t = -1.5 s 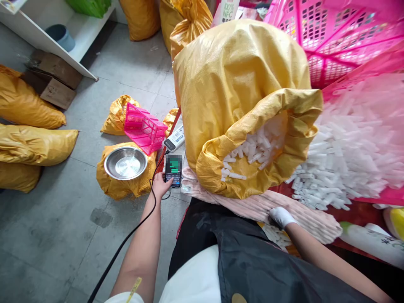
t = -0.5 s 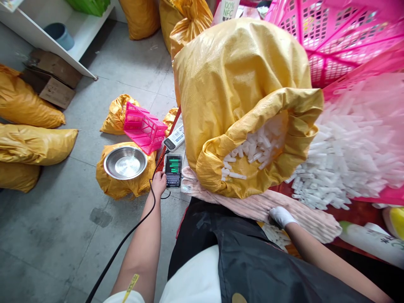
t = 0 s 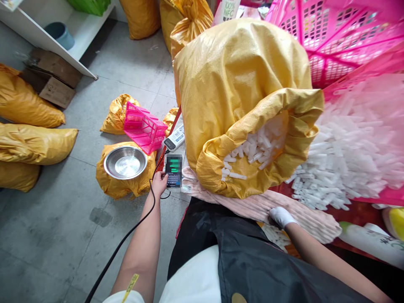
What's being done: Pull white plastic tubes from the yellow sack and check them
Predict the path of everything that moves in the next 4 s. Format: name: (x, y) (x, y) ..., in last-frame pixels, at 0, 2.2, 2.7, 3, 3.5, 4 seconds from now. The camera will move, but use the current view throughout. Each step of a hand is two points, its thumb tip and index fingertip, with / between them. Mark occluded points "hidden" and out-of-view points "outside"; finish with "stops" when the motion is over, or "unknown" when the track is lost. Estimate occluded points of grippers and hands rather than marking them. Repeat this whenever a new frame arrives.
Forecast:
white plastic tube: hidden hidden hidden hidden (258, 194) (275, 209)
small white plastic cap: hidden hidden hidden hidden (328, 184) (317, 212)
left hand: (167, 175)/(166, 174) (175, 180)/(165, 172) (214, 199)/(221, 194) (243, 180)/(248, 180) (265, 202)/(265, 191) (286, 222)/(282, 211)
right hand: (271, 217)/(272, 219) (274, 218)/(273, 222) (277, 209)/(274, 212) (288, 185)/(282, 180) (328, 185)/(324, 176) (331, 199)/(321, 199)

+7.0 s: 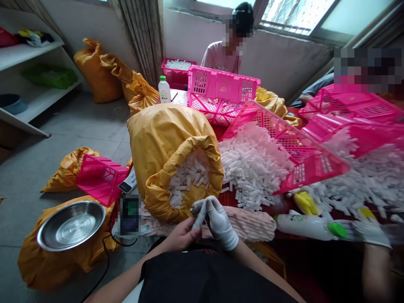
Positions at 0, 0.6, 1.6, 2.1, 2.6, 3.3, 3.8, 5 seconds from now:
white plastic tube: (200, 217) (208, 225) (222, 213) (222, 218) hidden hidden hidden hidden
white plastic tube: hidden hidden hidden hidden hidden (206, 196) (213, 209) hidden
small white plastic cap: hidden hidden hidden hidden hidden (226, 188) (221, 197) hidden
left hand: (199, 227)/(203, 227) (207, 219)/(218, 226) (228, 211)/(225, 223) (231, 218)/(226, 230) (192, 187)/(193, 186) (205, 198)/(206, 193) (209, 211)/(214, 213) (179, 200)/(179, 201)
right hand: (207, 201)/(201, 206) (223, 204)/(215, 205) (230, 201)/(218, 202) (224, 212)/(218, 216) (263, 241)/(264, 241) (223, 186)/(225, 181) (226, 189)/(224, 192) (259, 241)/(260, 242)

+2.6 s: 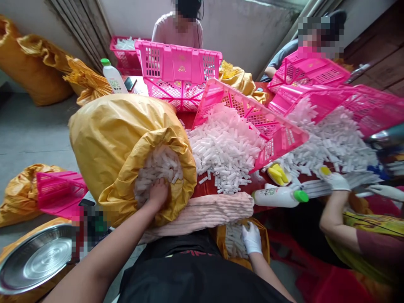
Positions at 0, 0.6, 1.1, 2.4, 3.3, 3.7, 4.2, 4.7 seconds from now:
white plastic tube: hidden (178, 195) (177, 213) hidden hidden hidden hidden hidden
small white plastic cap: hidden (198, 181) (184, 197) hidden hidden hidden hidden hidden
white plastic tube: hidden hidden hidden hidden (177, 214) (170, 218) (184, 226) hidden
left hand: (165, 187)/(167, 185) (176, 198)/(178, 191) (172, 217)/(182, 215) (152, 204)/(154, 205) (182, 216)/(185, 214) (174, 224)/(176, 228) (187, 228)/(188, 238) (164, 200)/(166, 200)
right hand: (243, 221)/(245, 220) (194, 180)/(197, 174) (188, 188)/(187, 192) (240, 222)/(241, 222) (175, 196)/(181, 195) (177, 204)/(170, 209) (186, 222)/(183, 227) unknown

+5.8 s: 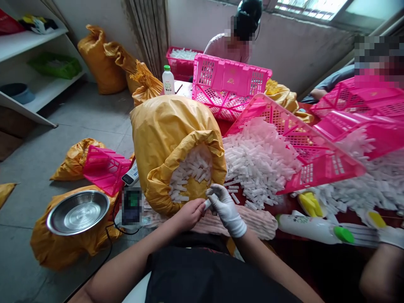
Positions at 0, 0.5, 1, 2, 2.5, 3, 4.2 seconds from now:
white plastic tube: (206, 205) (209, 209) (228, 226) hidden hidden hidden hidden
white plastic tube: hidden hidden hidden (201, 197) (202, 206) (206, 205) hidden
left hand: (209, 206)/(207, 213) (209, 211)/(210, 219) (212, 216)/(211, 218) (194, 192)/(197, 192) (206, 209)/(206, 209) (209, 211)/(206, 216) (203, 202)/(206, 197)
right hand: (209, 198)/(211, 193) (220, 195)/(215, 196) (231, 212)/(234, 215) (220, 198)/(214, 195) (210, 197)/(211, 189) (214, 195)/(208, 198) (223, 186)/(219, 186)

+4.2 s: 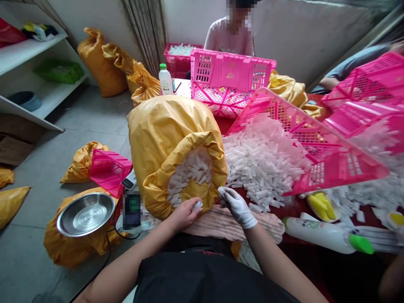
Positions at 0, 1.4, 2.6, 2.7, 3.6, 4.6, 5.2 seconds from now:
white plastic tube: (198, 205) (209, 210) (223, 209) (222, 211) hidden hidden hidden
left hand: (202, 209)/(204, 202) (214, 210)/(208, 220) (232, 214)/(225, 219) (233, 214)/(224, 219) (196, 189)/(196, 189) (206, 212)/(207, 221) (183, 192)/(185, 192)
right hand: (223, 191)/(219, 190) (215, 201)/(209, 204) (231, 203)/(222, 205) (229, 204)/(223, 208) unknown

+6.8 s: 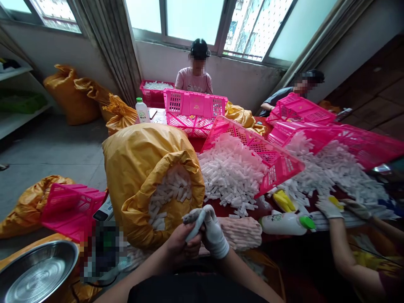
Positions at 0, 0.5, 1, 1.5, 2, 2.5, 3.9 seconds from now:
white plastic tube: hidden hidden (177, 210) (179, 229) (163, 224) (160, 250) hidden
left hand: (195, 218)/(201, 231) (166, 205)/(167, 200) (177, 213)/(179, 211) (184, 236)/(188, 228) (167, 234)/(165, 237) (159, 240)/(166, 249) (175, 219)/(176, 215)
right hand: (207, 208)/(196, 212) (244, 249)/(248, 247) (210, 197)/(208, 197) (183, 223)/(187, 226) (161, 213)/(166, 208) (162, 233)/(165, 229) unknown

